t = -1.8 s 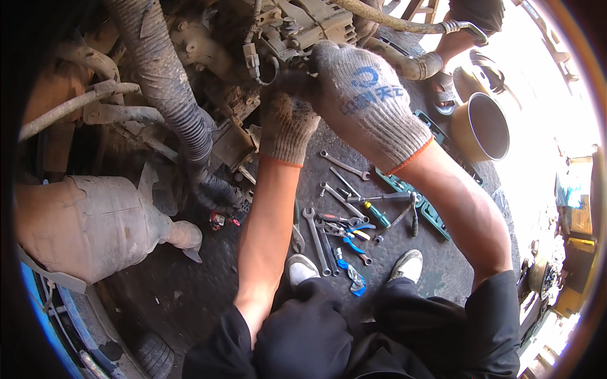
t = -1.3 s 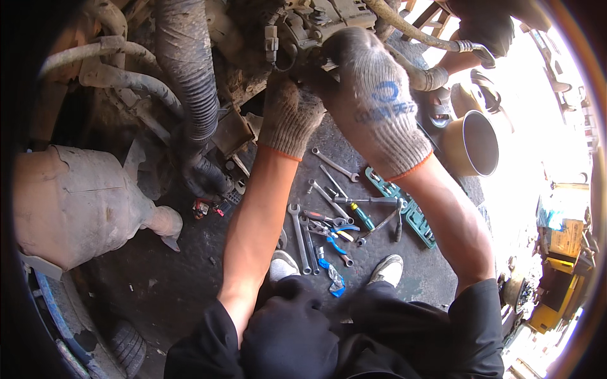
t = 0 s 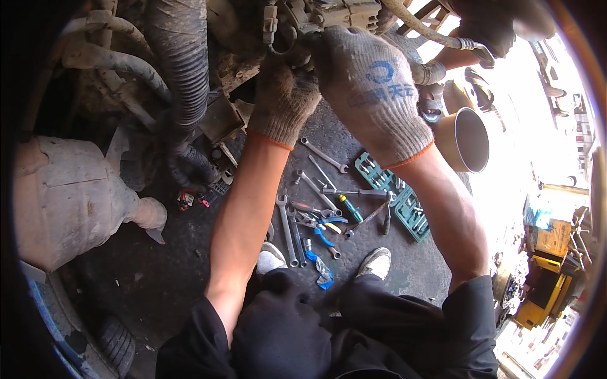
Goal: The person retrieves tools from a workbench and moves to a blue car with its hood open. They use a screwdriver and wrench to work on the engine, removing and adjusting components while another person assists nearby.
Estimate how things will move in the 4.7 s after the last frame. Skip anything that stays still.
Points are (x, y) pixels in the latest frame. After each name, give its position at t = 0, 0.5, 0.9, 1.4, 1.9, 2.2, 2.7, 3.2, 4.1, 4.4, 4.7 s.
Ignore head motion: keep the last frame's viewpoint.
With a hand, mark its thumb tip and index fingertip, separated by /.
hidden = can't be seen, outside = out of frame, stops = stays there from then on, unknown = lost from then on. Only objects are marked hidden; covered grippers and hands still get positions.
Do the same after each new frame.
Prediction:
left hand: (282, 36)/(298, 28) (287, 35)/(294, 27) (292, 35)/(293, 26) (293, 35)/(291, 23) (299, 35)/(292, 18) (307, 34)/(295, 13) (303, 40)/(282, 13) (288, 51)/(300, 53) (292, 72)/(293, 76) (302, 71)/(300, 81) (286, 70)/(288, 76)
right hand: (316, 59)/(324, 53) (321, 51)/(329, 44) (318, 48)/(332, 42) (326, 48)/(344, 42) (316, 59)/(322, 48) (320, 54)/(321, 38) (323, 53)/(321, 46) (316, 67)/(331, 54) (320, 124)/(323, 122) (355, 136)/(351, 134) (347, 108)/(339, 97)

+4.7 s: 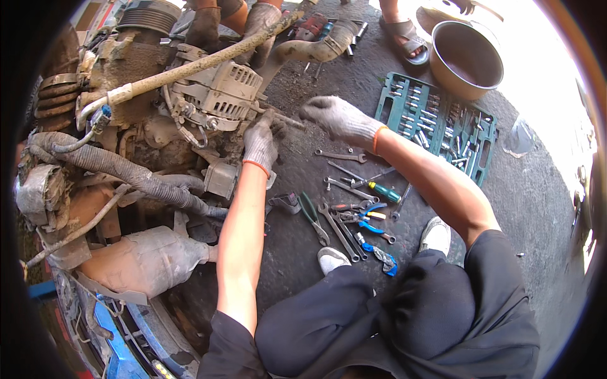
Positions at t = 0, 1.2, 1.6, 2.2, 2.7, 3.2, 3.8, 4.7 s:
grey alternator: (220, 93) (258, 58) (249, 42) (242, 42) (251, 49) stops
left hand: (265, 111)/(271, 114) (226, 85)/(252, 67) (222, 68)/(241, 56) (226, 72)/(221, 62) (206, 85)/(202, 77) (242, 140)/(244, 129) (243, 147)/(244, 135) (246, 145)/(246, 133)
right hand: (307, 118)/(300, 111) (278, 39)/(286, 38) (281, 43)/(281, 39) (312, 69)/(300, 58) (323, 68)/(315, 69) (399, 128)/(392, 124) (409, 127)/(386, 117) (411, 123)/(401, 120)

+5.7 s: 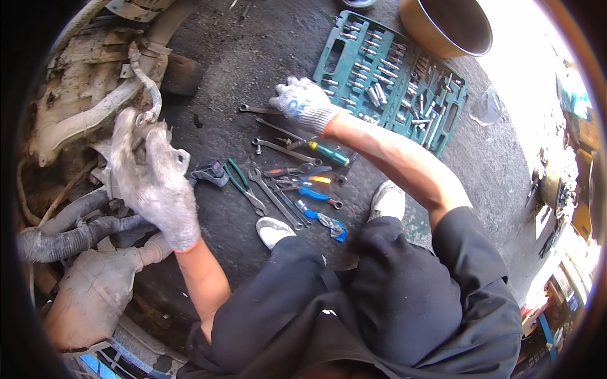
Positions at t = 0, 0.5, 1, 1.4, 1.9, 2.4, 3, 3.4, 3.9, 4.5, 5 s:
green-handled pliers: (246, 187) (246, 187) (246, 187) (246, 187) (246, 187) (247, 179) (210, 118) (126, 14) hidden hidden hidden
short steel bolts: (258, 147) (260, 143) (247, 158) (232, 176) (212, 203) hidden hidden hidden hidden hidden (459, 40)
left hand: (152, 141)/(133, 128) (261, 149)/(260, 131) (263, 132)/(264, 120) (277, 148)/(276, 140) (201, 216)/(205, 197) (260, 191)/(251, 200) (216, 133)/(229, 146) (120, 11)/(129, 6) unknown
right hand: (289, 107)/(284, 104) (297, 104)/(300, 103) (250, 186)/(242, 179) outside (333, 168)/(331, 155) (310, 186)/(315, 175) (306, 160)/(311, 153) (320, 143)/(322, 146) (315, 124)/(313, 128) (317, 56)/(302, 61) (474, 30)/(454, 20)

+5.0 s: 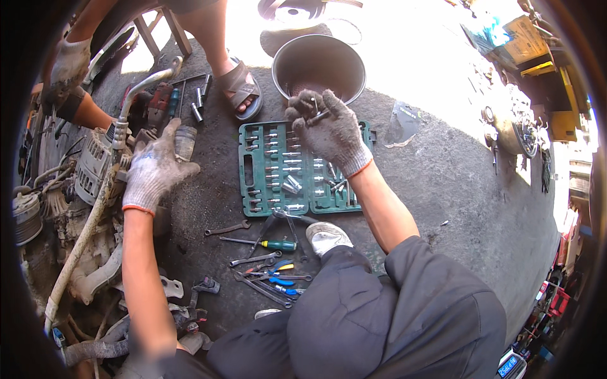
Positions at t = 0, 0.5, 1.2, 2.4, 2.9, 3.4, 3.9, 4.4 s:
small steel nut: hidden (322, 95) (322, 148) (317, 151) hidden hidden hidden hidden
short steel bolts: (316, 113) (339, 92) (331, 152) (330, 167) (320, 175) (302, 158) hidden hidden
left hand: (190, 167)/(173, 119) (184, 163)/(173, 148) (182, 168)/(167, 149) (183, 165)/(166, 144) (186, 163)/(171, 145) (187, 162)/(172, 147) (188, 161)/(173, 147) (187, 159)/(173, 129)
right hand: (324, 92)/(303, 98) (384, 70)/(323, 57) (346, 118)/(337, 137) (328, 154)/(313, 115) (312, 151)/(293, 136) (310, 146)/(295, 145) (294, 149)/(280, 153) (293, 157)/(281, 162)

